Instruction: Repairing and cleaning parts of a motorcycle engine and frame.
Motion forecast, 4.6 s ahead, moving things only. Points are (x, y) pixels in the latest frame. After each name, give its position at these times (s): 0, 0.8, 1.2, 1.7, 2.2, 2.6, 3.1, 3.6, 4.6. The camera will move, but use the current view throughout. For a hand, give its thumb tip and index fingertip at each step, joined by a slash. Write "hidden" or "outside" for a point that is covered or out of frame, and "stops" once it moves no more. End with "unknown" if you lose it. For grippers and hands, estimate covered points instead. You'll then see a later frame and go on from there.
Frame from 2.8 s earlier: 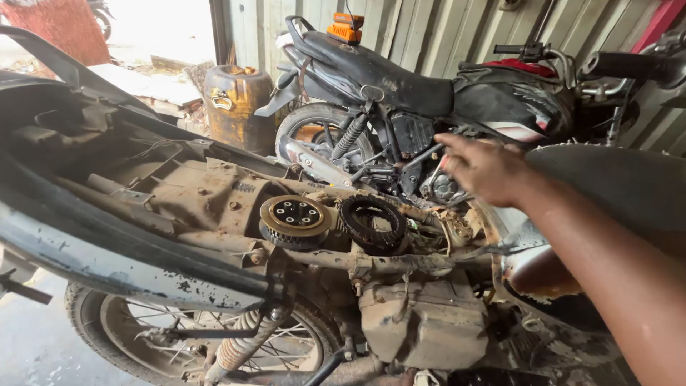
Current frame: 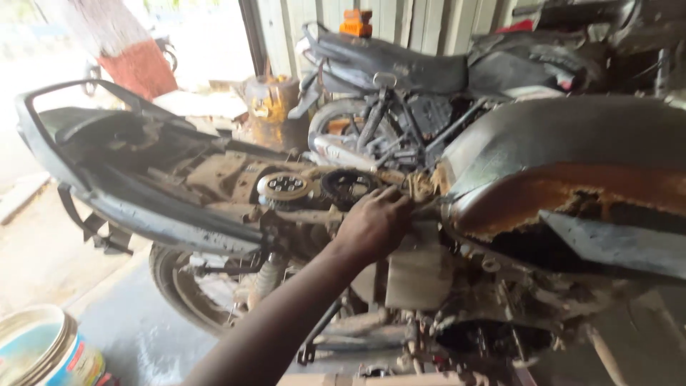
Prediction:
dirty pale cleaning rag: hidden hidden hidden outside outside (442, 382) outside stops
left hand: (409, 221)/(411, 208) (418, 232)/(416, 225) (403, 219)/(411, 211) (385, 229)/(380, 220) (388, 210)/(392, 207) (397, 202)/(404, 202) (403, 207)/(410, 196) (408, 200)/(417, 191) (405, 204)/(406, 197)

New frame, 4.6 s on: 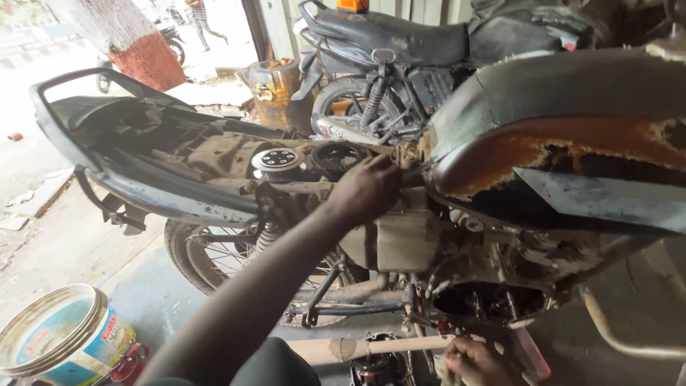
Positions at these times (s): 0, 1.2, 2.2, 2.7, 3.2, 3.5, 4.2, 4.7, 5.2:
dirty pale cleaning rag: (450, 369) hidden hidden hidden hidden (522, 199) (521, 139) (525, 148) (520, 169)
left hand: (399, 185)/(400, 178) (414, 188)/(412, 174) unknown
right hand: (449, 362)/(449, 368) (464, 178)/(455, 169) unknown

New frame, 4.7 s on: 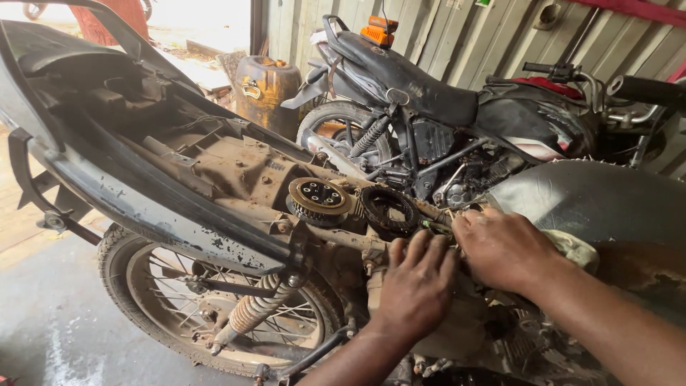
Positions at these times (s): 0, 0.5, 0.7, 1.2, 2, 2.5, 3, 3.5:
dirty pale cleaning rag: (570, 253) (567, 276) (565, 283) (565, 283) (550, 287) (545, 290) (541, 292) (535, 297)
left hand: (445, 275)/(449, 250) (451, 301)/(447, 271) (449, 301)/(439, 276) (447, 286)/(435, 254) (452, 286)/(439, 255) (447, 280)/(432, 247) (447, 283)/(434, 253) (445, 277)/(434, 258)
right hand: (473, 247)/(471, 235) (465, 255)/(463, 242) (464, 262)/(454, 249) (463, 263)/(469, 250) (457, 250)/(470, 239) (464, 235)/(463, 233) (458, 237)/(455, 234) (451, 234)/(443, 223)

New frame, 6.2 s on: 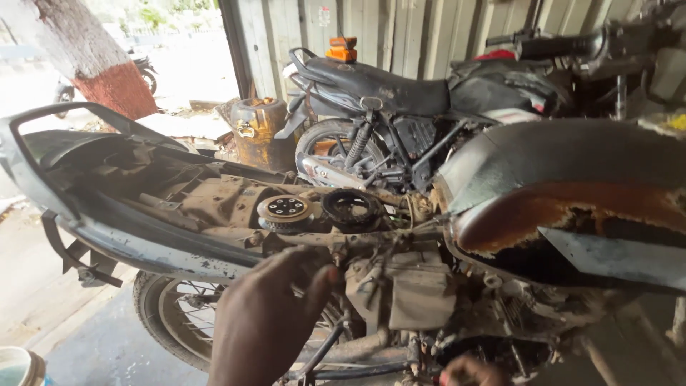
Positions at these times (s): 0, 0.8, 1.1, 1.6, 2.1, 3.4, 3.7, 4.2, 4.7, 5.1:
dirty pale cleaning rag: hidden (427, 309) (475, 304) (442, 307) hidden (412, 313) (417, 319) (414, 313) stops
left hand: (337, 269)/(321, 256) (363, 255)/(358, 255) (365, 255)/(359, 252) (384, 257)/(377, 256) (395, 259)/(385, 263) (415, 228)/(432, 203) (393, 210)/(392, 190) (412, 222)/(431, 200) (410, 225)/(435, 202) (408, 215)/(423, 184)
right hand: (450, 380)/(448, 379) (415, 231)/(425, 227) (426, 225)/(451, 203) (417, 227)/(421, 215) (420, 227)/(430, 214) (392, 245)/(398, 237) (398, 246)/(406, 243) (398, 246)/(403, 239) (393, 248)/(398, 238) (393, 248)/(399, 246)

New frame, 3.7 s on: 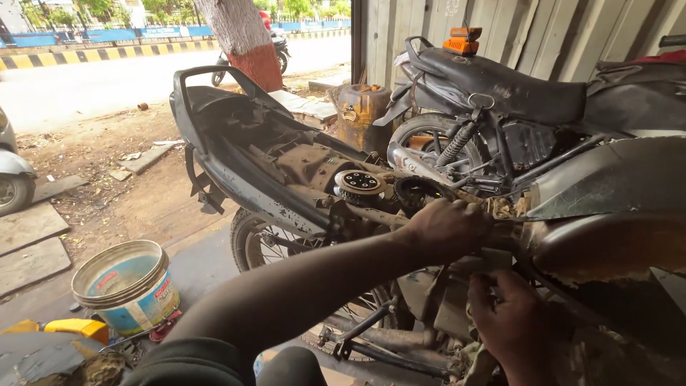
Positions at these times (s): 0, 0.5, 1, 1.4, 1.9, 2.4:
left hand: (477, 241)/(479, 220) (493, 259)/(521, 241) (491, 262)/(527, 244) (492, 251)/(516, 222) (481, 269)/(513, 242) (468, 254)/(502, 244)

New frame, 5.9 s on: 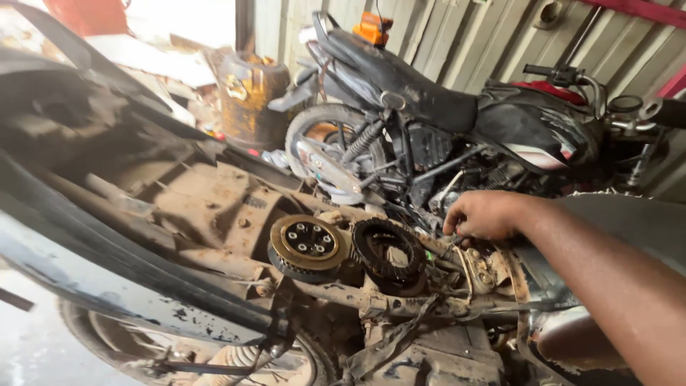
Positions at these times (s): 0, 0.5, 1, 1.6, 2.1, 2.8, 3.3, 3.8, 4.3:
stack of black clutch plate rings: (388, 251) (388, 251) (388, 251) (388, 251) (388, 251) (393, 258) (371, 181) (133, 176) (176, 188)
right hand: (459, 233)/(452, 234) (471, 238)/(464, 240) (465, 228)/(465, 224) (468, 230)/(461, 228) (466, 233)/(463, 233) (462, 238)/(460, 233) (466, 234)/(470, 238) unknown

